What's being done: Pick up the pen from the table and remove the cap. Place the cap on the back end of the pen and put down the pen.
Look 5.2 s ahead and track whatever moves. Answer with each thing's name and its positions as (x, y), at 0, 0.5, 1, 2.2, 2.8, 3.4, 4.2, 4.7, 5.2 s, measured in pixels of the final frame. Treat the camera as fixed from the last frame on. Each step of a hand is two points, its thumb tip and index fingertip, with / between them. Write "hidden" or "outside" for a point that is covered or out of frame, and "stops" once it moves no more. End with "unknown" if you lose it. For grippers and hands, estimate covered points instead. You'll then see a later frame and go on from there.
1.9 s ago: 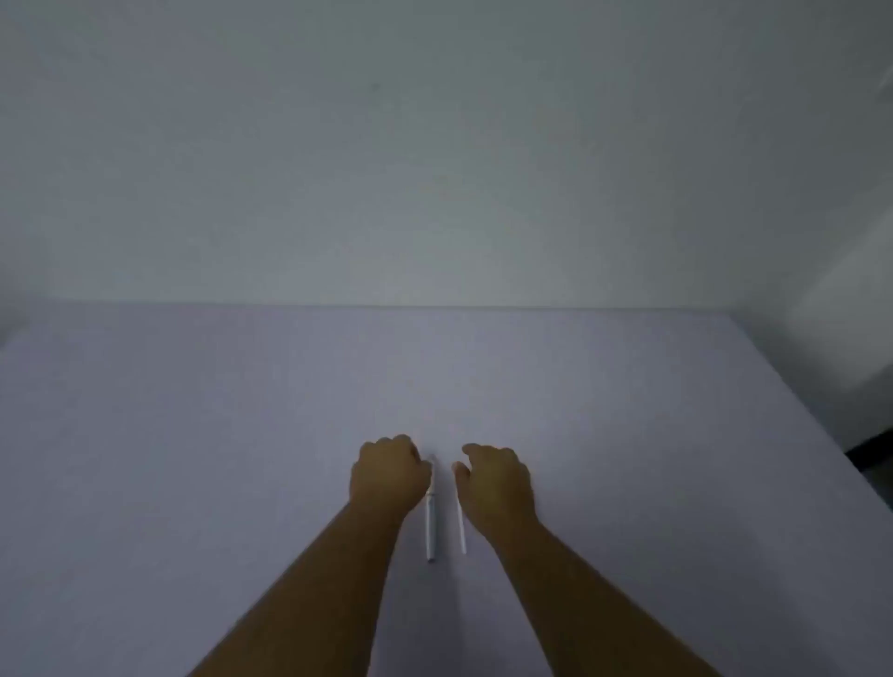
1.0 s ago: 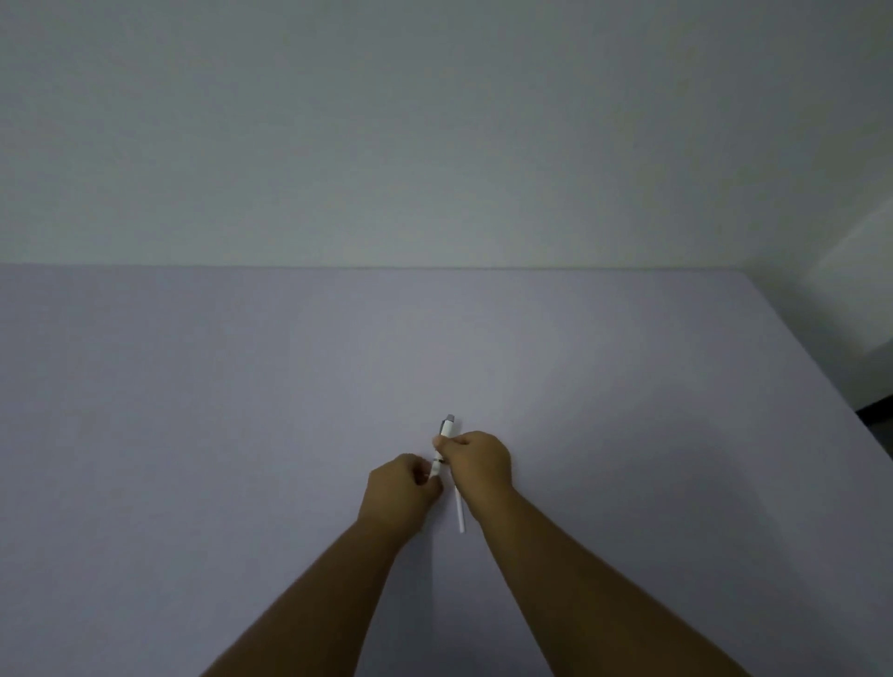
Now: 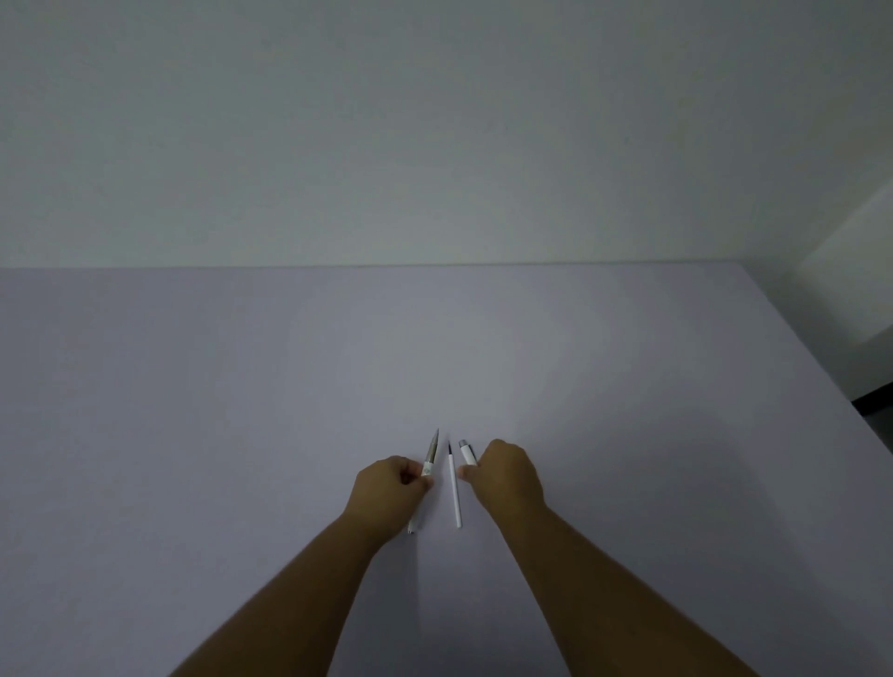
white pen barrel: (420, 498) (419, 501) (429, 467) (430, 473) (431, 474) (430, 473) (431, 473) (432, 468) (423, 480)
silver pen tip section: (433, 447) (432, 449) (440, 446) (443, 449) (445, 451) (444, 450) (446, 447) (456, 428) (490, 442)
left hand: (428, 470)/(428, 477) (426, 471)/(428, 475) (430, 458)/(430, 467) (429, 459)/(428, 461) (431, 463)/(427, 464) (430, 459)/(427, 460) (430, 460)/(427, 463) (432, 461)/(436, 447) (425, 474)/(431, 460)
right hand: (460, 466)/(483, 469) (458, 464)/(482, 468) (428, 432)/(442, 449) (439, 434)/(436, 439) (442, 442)/(440, 439) (443, 433)/(445, 438) (445, 439)/(440, 432) (453, 422)/(455, 410) (473, 448)/(475, 448)

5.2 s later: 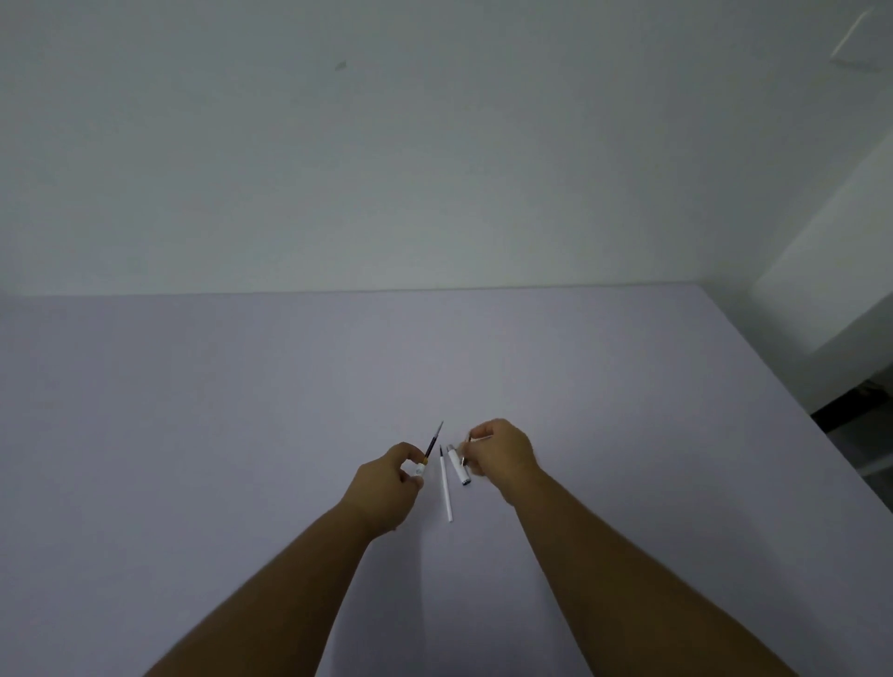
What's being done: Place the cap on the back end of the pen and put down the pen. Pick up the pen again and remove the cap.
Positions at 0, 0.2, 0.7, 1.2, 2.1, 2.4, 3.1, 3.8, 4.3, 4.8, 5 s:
white pen barrel: (417, 472) (424, 477) (419, 487) (420, 489) (423, 493) (421, 493) (416, 489) (398, 491) (411, 501) (419, 506) (419, 506)
silver pen tip section: (476, 440) hidden hidden hidden (459, 505) stops
white ink refill: (445, 484) (445, 484) (445, 484) (445, 484) (445, 484) (445, 484) (445, 484) (423, 460) (436, 447) (438, 461) (432, 472)
clear refill with dark ink: (430, 449) (437, 452) (431, 462) (433, 466) (490, 485) (486, 494) (482, 501) hidden hidden hidden hidden
left hand: (419, 469)/(424, 458) (424, 475)/(429, 464) (422, 483)/(424, 469) (422, 490)/(425, 475) (426, 487)/(424, 488) (425, 490)/(422, 492) (424, 484)/(418, 490) (405, 486)/(397, 494) (421, 487)/(417, 493) (429, 485)/(425, 493) (431, 484)/(425, 491)
right hand: (462, 447)/(463, 447) (462, 482)/(463, 474) (459, 492)/(466, 484) (462, 490)/(470, 487) (493, 464)/(493, 467) (482, 469)/(492, 485) (481, 446)/(484, 459) (427, 441)/(430, 457) (449, 431)/(443, 445) (449, 443)/(446, 455) (439, 440)/(442, 456)

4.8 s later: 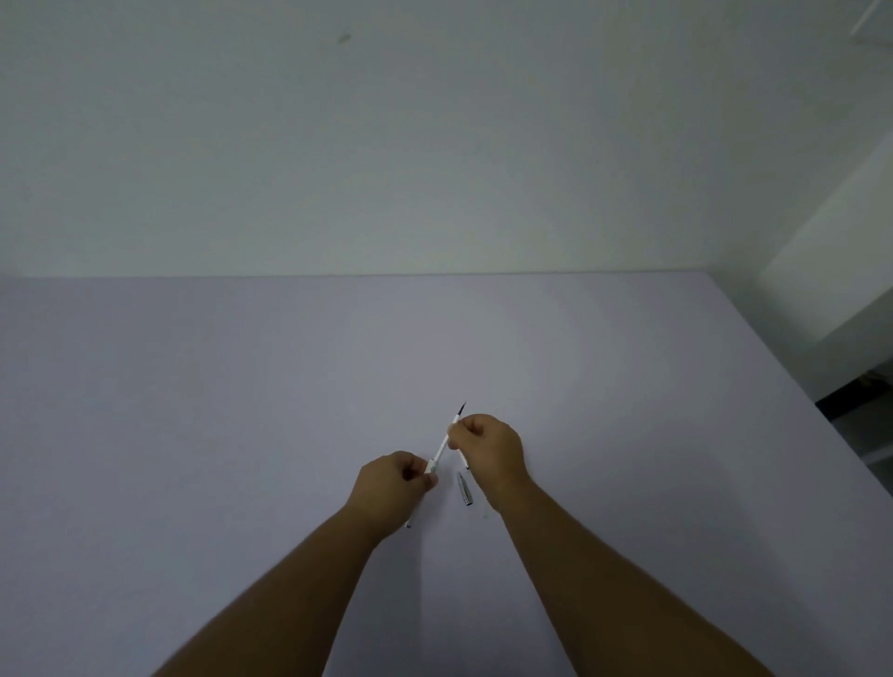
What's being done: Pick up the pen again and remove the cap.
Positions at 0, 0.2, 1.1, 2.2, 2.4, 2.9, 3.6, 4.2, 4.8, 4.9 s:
white pen barrel: (424, 489) (424, 489) (406, 500) (427, 488) (431, 485) (428, 487) (432, 483) stops
silver pen tip section: (465, 489) (465, 489) (450, 449) (444, 443) stops
white ink refill: (444, 444) (437, 455) (420, 460) hidden hidden hidden hidden hidden hidden hidden
left hand: (434, 469)/(430, 477) (435, 468)/(430, 474) (417, 477)/(417, 462) (434, 464)/(435, 466) (440, 456)/(440, 459) stops
right hand: (454, 427)/(451, 439) (444, 423)/(447, 440) (451, 438)/(450, 433) (429, 431)/(446, 444) (432, 417)/(440, 439) (430, 422)/(442, 438) (440, 417)/(441, 434) (432, 419)/(446, 442) (430, 420)/(455, 447) (437, 418)/(440, 435)

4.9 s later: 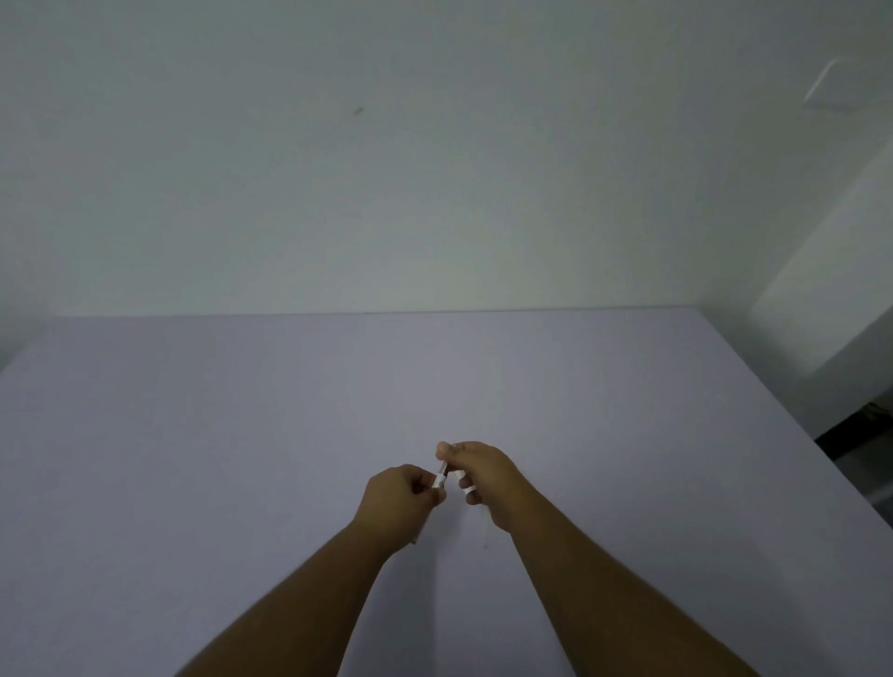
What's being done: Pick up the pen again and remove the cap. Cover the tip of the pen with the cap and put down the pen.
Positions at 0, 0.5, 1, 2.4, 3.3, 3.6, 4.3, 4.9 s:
white pen barrel: (430, 504) (431, 502) (426, 505) (436, 514) (434, 519) (434, 519) (433, 530) (434, 530)
white pen cap with clip: (467, 489) (467, 489) (467, 489) (456, 435) (442, 457) (442, 459) (434, 472) (433, 474)
clear refill with dark ink: hidden (488, 510) (488, 510) (488, 510) (488, 510) (488, 510) (461, 518) (456, 507)
left hand: (441, 482)/(438, 483) (440, 485)/(439, 486) (436, 482)/(434, 481) (446, 491)/(448, 492) (442, 489)/(443, 498) (442, 492)/(444, 497) (439, 502)/(432, 503) (438, 503)/(431, 506)
right hand: (437, 446)/(440, 462) (438, 459)/(439, 462) (486, 431)/(480, 439) (461, 429)/(444, 431) (446, 451)/(432, 459) (449, 450)/(438, 459) (472, 485)/(471, 480) (458, 472)/(458, 477)

